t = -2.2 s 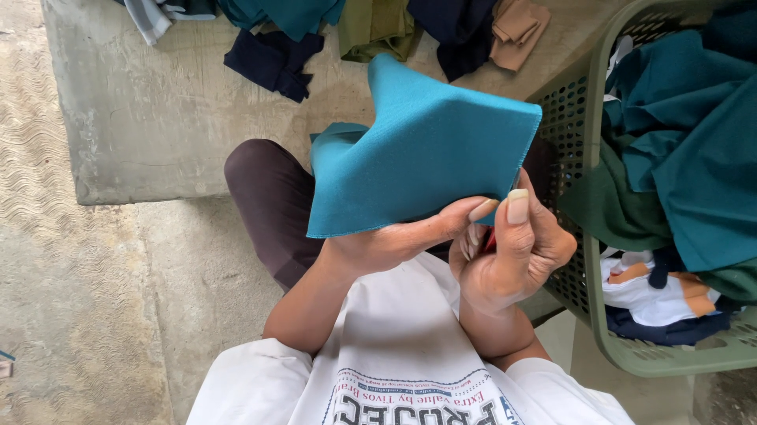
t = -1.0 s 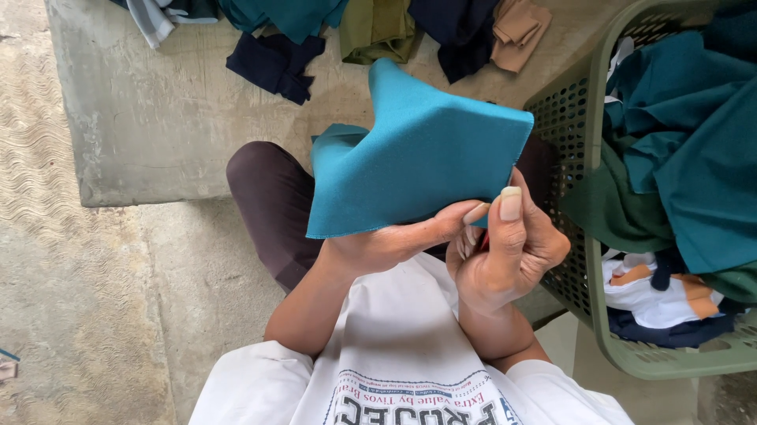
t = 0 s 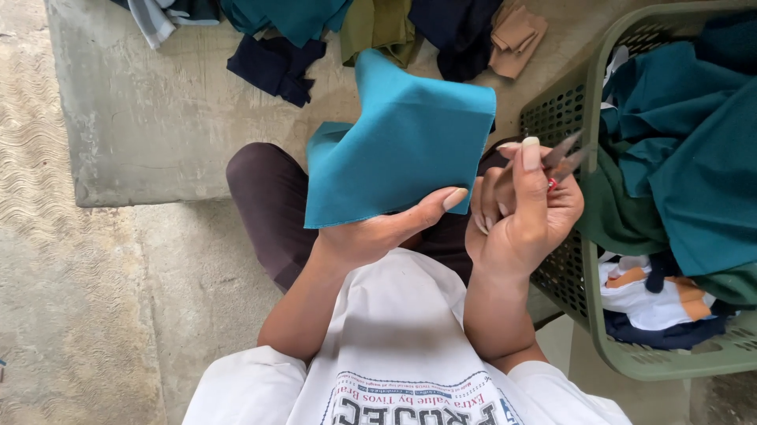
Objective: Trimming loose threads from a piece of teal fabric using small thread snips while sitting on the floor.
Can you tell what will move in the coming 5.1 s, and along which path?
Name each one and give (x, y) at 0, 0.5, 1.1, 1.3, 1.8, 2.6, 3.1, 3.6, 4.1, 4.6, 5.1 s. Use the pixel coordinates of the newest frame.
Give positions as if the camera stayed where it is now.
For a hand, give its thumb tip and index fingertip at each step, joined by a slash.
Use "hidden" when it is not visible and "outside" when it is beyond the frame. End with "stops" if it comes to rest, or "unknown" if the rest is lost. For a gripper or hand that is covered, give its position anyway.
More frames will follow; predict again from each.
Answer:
teal fabric piece: (397, 144) (398, 147) (410, 163) (415, 163) (412, 178) (412, 175) (414, 176) (415, 177) (418, 174) stops
red-handled thread snips: (554, 169) (510, 190) (496, 208) (502, 211) (502, 211) hidden hidden (510, 211) (514, 208) stops
left hand: (446, 199)/(437, 169) (447, 197)/(437, 175) (463, 197)/(454, 191) (472, 202)/(463, 192) (476, 218)/(476, 199) (477, 221)/(474, 203) (479, 219)/(476, 204) (477, 219)/(476, 207) (480, 220)/(475, 211) (485, 214)/(474, 212) (486, 218)/(475, 213)
right hand: (535, 157)/(511, 157) (558, 187)/(501, 143) (505, 222)/(494, 176) (513, 229)/(495, 184) (507, 230)/(498, 186) (508, 232)/(488, 195) (512, 230)/(493, 193) (512, 233)/(499, 190) (517, 230)/(501, 187) (523, 231)/(488, 196) (519, 233)/(490, 203)

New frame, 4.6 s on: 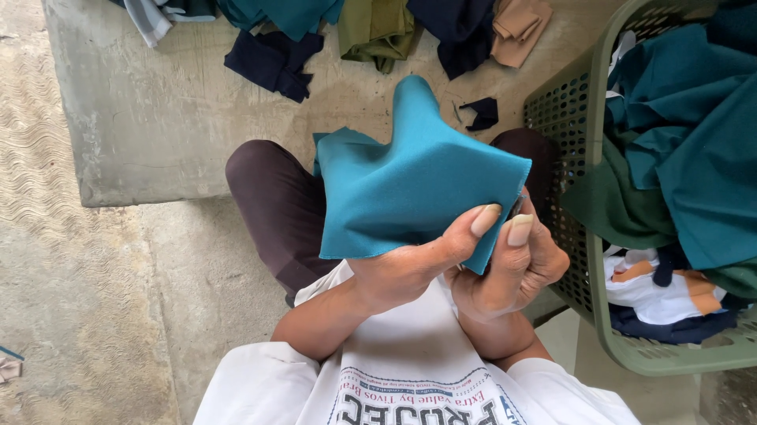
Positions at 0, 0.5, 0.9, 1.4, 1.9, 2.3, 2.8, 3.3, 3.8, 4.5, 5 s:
red-handled thread snips: (515, 211) (515, 211) (515, 211) (517, 212) (518, 208) (516, 213) (513, 218) (515, 213) (520, 211) (525, 205) (531, 196)
left hand: (479, 219)/(468, 217) (480, 224)/(469, 218) (479, 225)/(472, 218) (483, 222)/(472, 223) (483, 223)/(474, 218) (483, 225)/(472, 220) (479, 228)/(467, 222) (480, 224)/(469, 225) (479, 228)/(475, 217) (485, 223)/(476, 216) (477, 205)/(452, 202)
right hand: (520, 235)/(485, 199) (517, 237)/(487, 206) (516, 240)/(502, 200) (521, 235)/(478, 239) (521, 236)/(488, 196) (516, 238)/(489, 255) (518, 239)/(488, 261) (516, 236)/(481, 252) (524, 236)/(478, 236) (530, 231)/(491, 209) (513, 206)/(506, 181)

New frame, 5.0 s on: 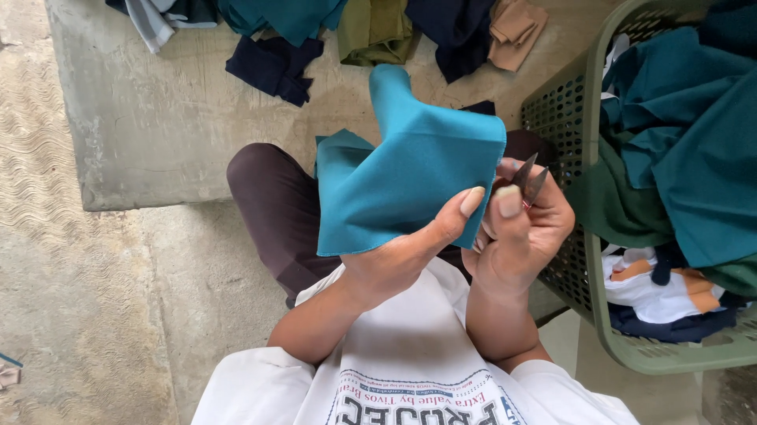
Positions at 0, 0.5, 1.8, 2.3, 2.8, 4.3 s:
teal fabric piece: (405, 169) (388, 176) (373, 179) (382, 181) (405, 185) (414, 186)
red-handled thread snips: (525, 189) (548, 179) (504, 229) (499, 245) (501, 236) (506, 224)
left hand: (470, 196)/(447, 195) (441, 213)/(426, 190) (438, 201)/(446, 179) (461, 216)/(459, 175) (469, 255)/(471, 191) (443, 231)/(486, 215)
right hand: (507, 199)/(501, 174) (527, 175)/(499, 162) (459, 215)/(462, 201) (554, 254)/(490, 184) (520, 239)/(478, 226) (524, 240)/(477, 239)

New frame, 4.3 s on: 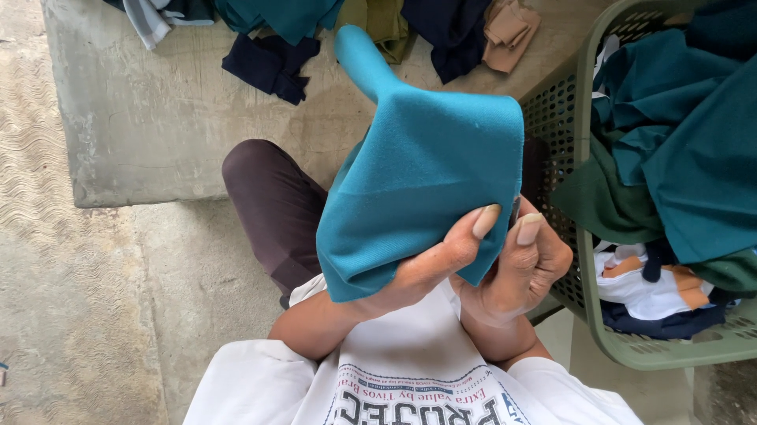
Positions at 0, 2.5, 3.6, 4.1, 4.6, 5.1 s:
left hand: (448, 225)/(493, 208) (485, 231)/(480, 187) (480, 219)/(477, 197) (484, 218)/(482, 196) (484, 219)/(481, 200) (444, 218)/(482, 200)
right hand: (530, 232)/(483, 232) (526, 230)/(487, 236) (530, 224)/(495, 256) (532, 223)/(500, 260) (535, 226)/(502, 258) (535, 227)/(488, 231)

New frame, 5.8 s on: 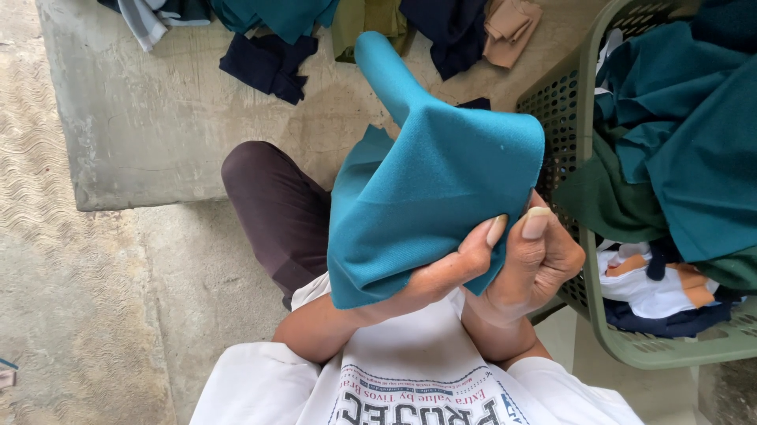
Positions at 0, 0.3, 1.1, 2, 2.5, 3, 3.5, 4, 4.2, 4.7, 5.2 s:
teal fabric piece: (432, 185) (432, 186) (437, 191) (438, 190) (439, 191) (440, 193) stops
red-handled thread snips: (526, 208) (528, 212) (539, 208) (541, 209) (542, 209) (543, 209) (544, 207) (541, 216) (543, 213) (545, 208) (541, 218)
left hand: (458, 229)/(493, 216) (468, 234)/(502, 221) (471, 232)/(500, 225) (489, 244)/(505, 223) (447, 210)/(496, 208) (455, 217)/(502, 217) (458, 215)/(503, 214) (466, 223)/(496, 214) (470, 226)/(492, 213) (480, 232)/(485, 208) (486, 235)/(480, 210)
right hand: (536, 228)/(499, 257) (551, 233)/(502, 251) (550, 230)/(509, 251) (556, 233)/(512, 258) (545, 227)/(508, 224) (552, 219)/(505, 235) (550, 216)/(506, 234) (564, 236)/(519, 257) (561, 232)/(517, 257) (557, 231)/(519, 261) (566, 235)/(522, 234)

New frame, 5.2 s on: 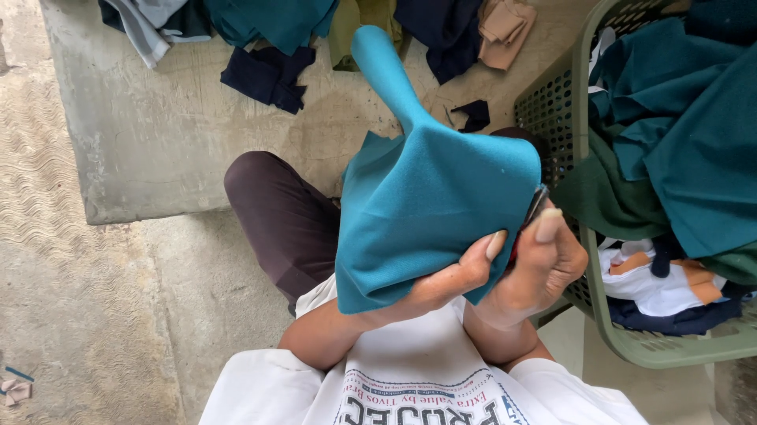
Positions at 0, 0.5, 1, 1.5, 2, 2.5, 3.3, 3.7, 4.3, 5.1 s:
teal fabric piece: (433, 196) (416, 200) (416, 196) (389, 187) (376, 185) (383, 178) (389, 197) (397, 199) (392, 216) (389, 219)
red-handled thread snips: (530, 216) (523, 191) (497, 204) (483, 205) (483, 203) (496, 199) (494, 232) (488, 251) (491, 236) (492, 236)
left hand: (474, 233)/(467, 209) (437, 256)/(452, 232) (315, 234)/(332, 120) (383, 233)/(390, 158) (404, 212)/(394, 158) (431, 211)/(413, 153) (437, 217)/(425, 178) (454, 225)/(445, 182) (461, 216)/(463, 189) (460, 215)/(465, 193)
right hand: (554, 231)/(512, 232) (482, 176)/(486, 188) (461, 209)/(470, 216) (448, 199)/(456, 213) (449, 205)/(457, 200) (463, 200)/(468, 202) (506, 238)/(496, 188) (508, 241)/(473, 223) (511, 235)/(480, 263) (509, 239)/(473, 244)

